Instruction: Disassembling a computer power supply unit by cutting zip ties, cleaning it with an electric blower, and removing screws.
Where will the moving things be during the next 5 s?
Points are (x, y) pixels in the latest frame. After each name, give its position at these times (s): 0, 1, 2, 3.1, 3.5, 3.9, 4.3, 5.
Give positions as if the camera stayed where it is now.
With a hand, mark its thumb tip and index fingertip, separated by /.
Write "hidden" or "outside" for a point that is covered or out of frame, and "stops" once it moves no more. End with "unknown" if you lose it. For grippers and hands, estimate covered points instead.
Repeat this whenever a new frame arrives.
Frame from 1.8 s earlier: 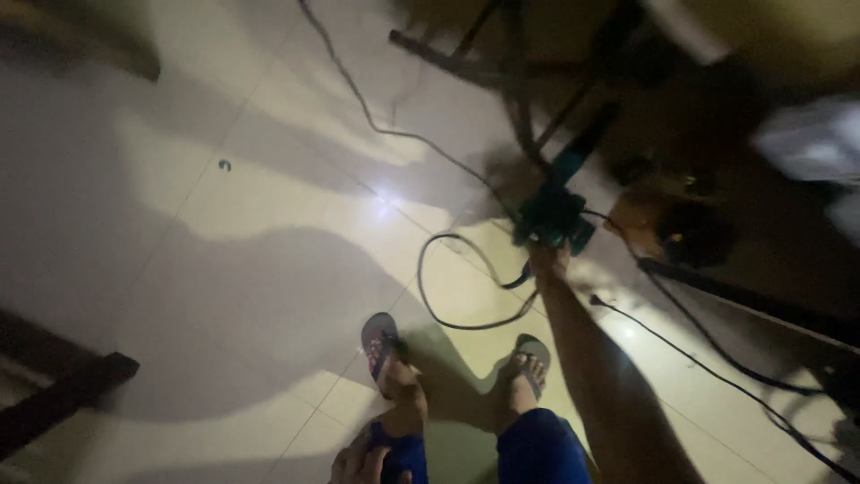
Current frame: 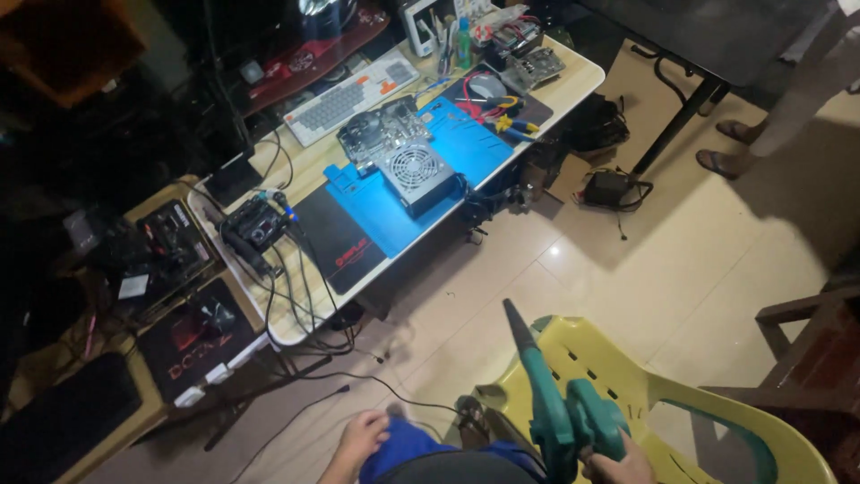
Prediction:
green electric blower: (570, 414) hidden (553, 393) (595, 399) (588, 420) (560, 402) (536, 377) (523, 372)
grey power supply unit with cables: (418, 175) (414, 181) (414, 195) (421, 254) (410, 263) (425, 306) (464, 369) (458, 358)
left hand: (388, 418)/(389, 416) (464, 187)/(461, 184) (455, 170)/(449, 175) (368, 241)/(374, 246) (359, 252)/(363, 260) (381, 276)/(386, 281) (433, 310)/(440, 324) (440, 374)/(417, 329)

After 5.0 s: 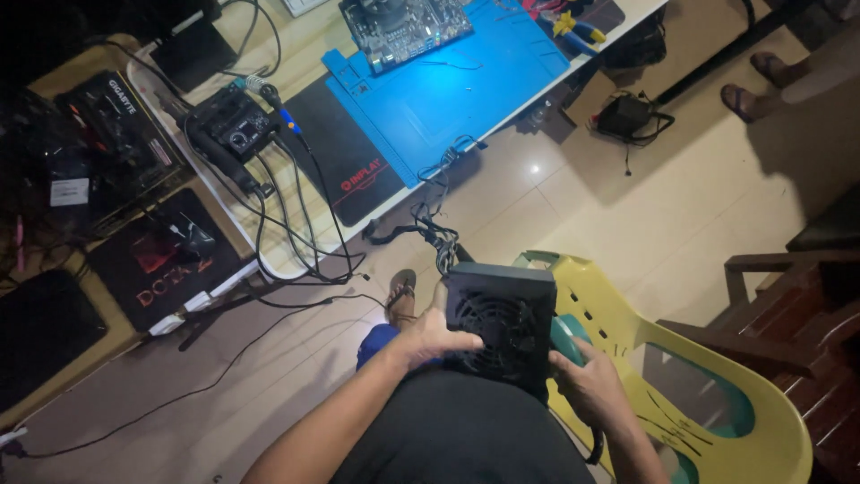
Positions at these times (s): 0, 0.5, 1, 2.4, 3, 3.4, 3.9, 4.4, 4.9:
green electric blower: (567, 344) (560, 329) (546, 334) (558, 373) (558, 364) (541, 367) (460, 352) (287, 292) (231, 229)
grey power supply unit with cables: (497, 323) (491, 316) (462, 269) (429, 123) stops
left hand: (480, 341)/(442, 279) (462, 330)/(438, 276) (443, 293)/(426, 250) (420, 129)/(381, 131) (484, 312)/(503, 295) (537, 412)/(535, 334) (451, 408)/(446, 340) (243, 260)/(253, 269) (184, 180)/(197, 193)
right hand: (544, 348)/(549, 360) (538, 336)/(537, 346) (562, 339)/(553, 351) (575, 384)/(568, 408) (573, 385)/(578, 367) (583, 400)/(550, 373) (508, 375)/(488, 358) (311, 334)/(299, 301) (315, 298)/(315, 270)

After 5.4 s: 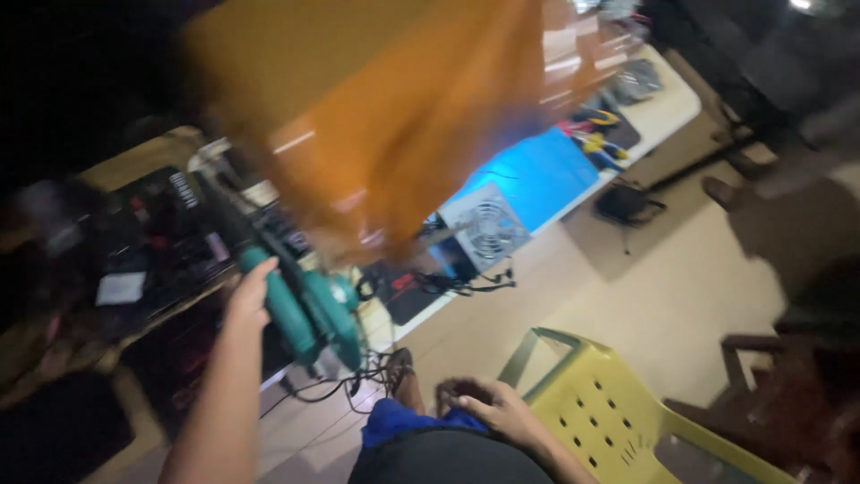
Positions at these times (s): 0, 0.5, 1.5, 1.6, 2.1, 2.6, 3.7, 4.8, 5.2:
grey power supply unit with cables: (476, 231) (476, 231) (480, 231) (480, 230) (490, 227) (513, 215) (509, 221) stops
small red-handled screwdriver: hidden hidden (576, 117) (576, 117) (570, 127) (588, 118) (499, 183) (475, 196) hidden
left hand: (279, 258)/(269, 263) (284, 270)/(229, 261) (495, 246)/(460, 257) (493, 236)/(459, 253) (508, 220)/(471, 248) (529, 215)/(488, 234) (505, 220)/(467, 199) (513, 229)/(464, 205) (513, 224)/(467, 214)
right hand: (458, 400)/(445, 383) (494, 358)/(481, 342) (612, 102)/(607, 98) (596, 110)/(588, 109) (579, 125)/(577, 120) (585, 123)/(580, 116) (492, 189)/(493, 183) (470, 188)/(462, 196) (458, 191)/(489, 200)

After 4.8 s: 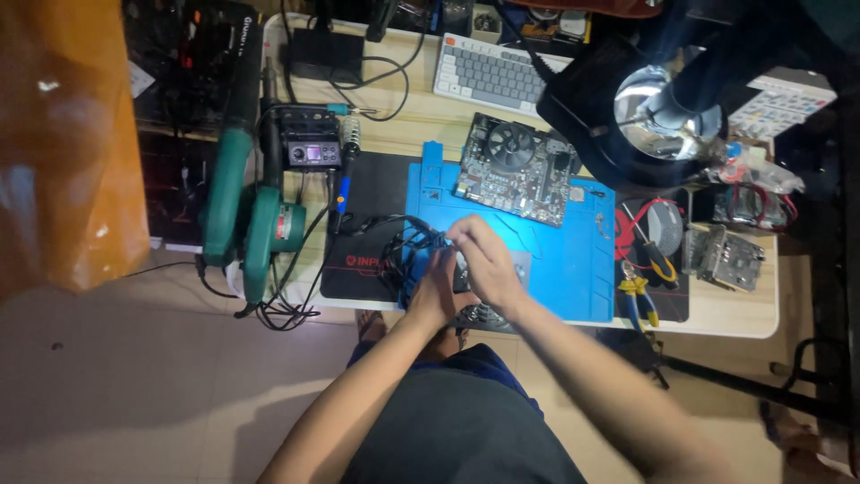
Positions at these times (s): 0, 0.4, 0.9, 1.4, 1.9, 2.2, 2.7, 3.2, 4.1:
left hand: (480, 300)/(459, 243) (483, 296)/(454, 252) (469, 245)/(460, 247) (447, 254)/(444, 255) (446, 259)/(442, 256) (446, 261)/(442, 254) (454, 256)/(451, 249) (460, 249)/(458, 240) (463, 256)/(458, 245)
right hand: (459, 235)/(447, 235) (447, 228)/(469, 260) (478, 224)/(459, 224) (453, 246)/(443, 244) (471, 230)/(459, 230) (471, 245)/(462, 240) (459, 251)/(448, 231) (444, 263)/(447, 256) (465, 258)/(467, 263)

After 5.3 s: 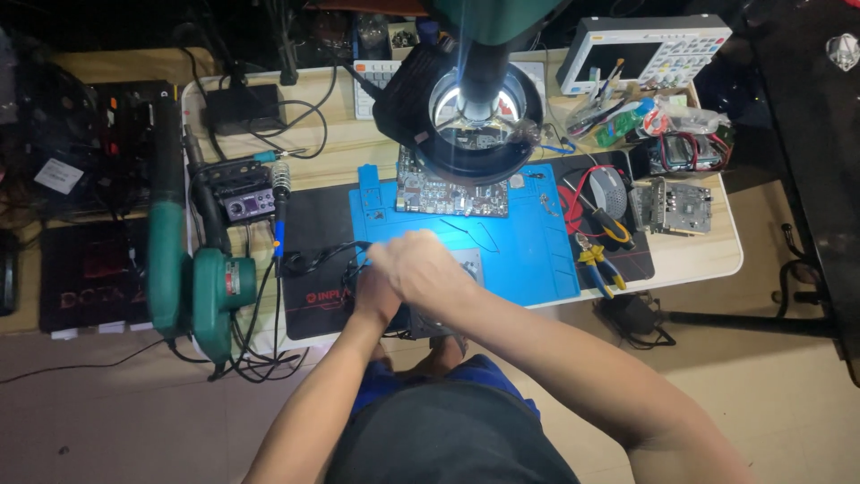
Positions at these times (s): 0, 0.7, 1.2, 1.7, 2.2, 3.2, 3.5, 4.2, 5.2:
small red-handled screwdriver: hidden hidden hidden hidden hidden hidden hidden (560, 294) (517, 327)
left hand: (410, 267)/(406, 262) (404, 266)/(402, 265) (402, 268)/(399, 264) (405, 266)/(397, 260) (406, 267)/(409, 272) (427, 297)/(431, 290) (391, 321)/(395, 314) (400, 342)/(397, 326) (443, 343)/(427, 265)
right hand: (390, 266)/(389, 266) (401, 267)/(400, 263) (403, 270)/(399, 264) (410, 265)/(404, 262) (457, 279)/(442, 263) (506, 271)/(501, 271) (561, 240)/(553, 241) (560, 283)/(557, 265) (510, 323)/(517, 316)

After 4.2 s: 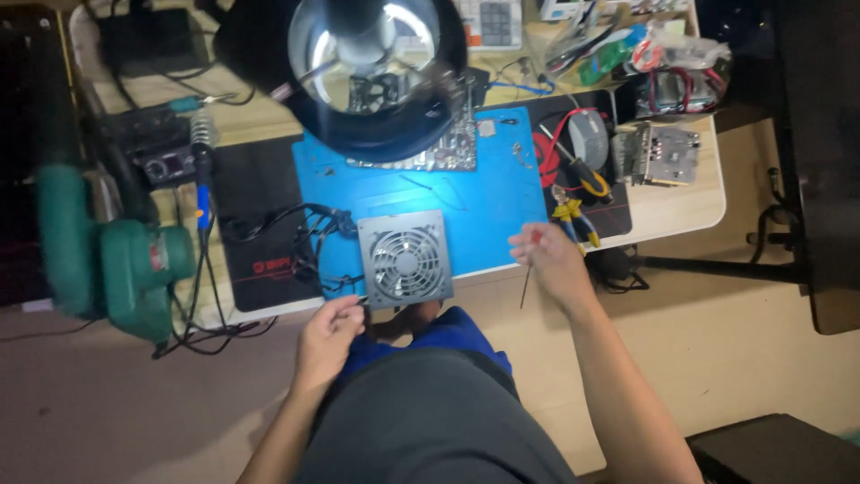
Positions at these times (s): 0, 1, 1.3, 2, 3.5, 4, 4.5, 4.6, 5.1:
small red-handled screwdriver: (529, 261) (476, 307) (477, 308) (466, 309) (449, 315) (455, 314) stops
left hand: (357, 317)/(354, 300) (402, 317)/(382, 233) (401, 317)/(382, 234) (398, 318)/(388, 229) (467, 311)/(449, 301) (466, 306)/(453, 301) (467, 301)/(450, 297) (465, 299)/(449, 295) (467, 305)/(440, 299)
right hand: (530, 249)/(527, 229) (468, 304)/(476, 294) (473, 305)/(480, 299) (467, 309)/(474, 318) (441, 317)/(482, 341) (466, 328)/(482, 334) (454, 319)/(470, 327) (455, 321)/(466, 328) (465, 322)/(474, 329)

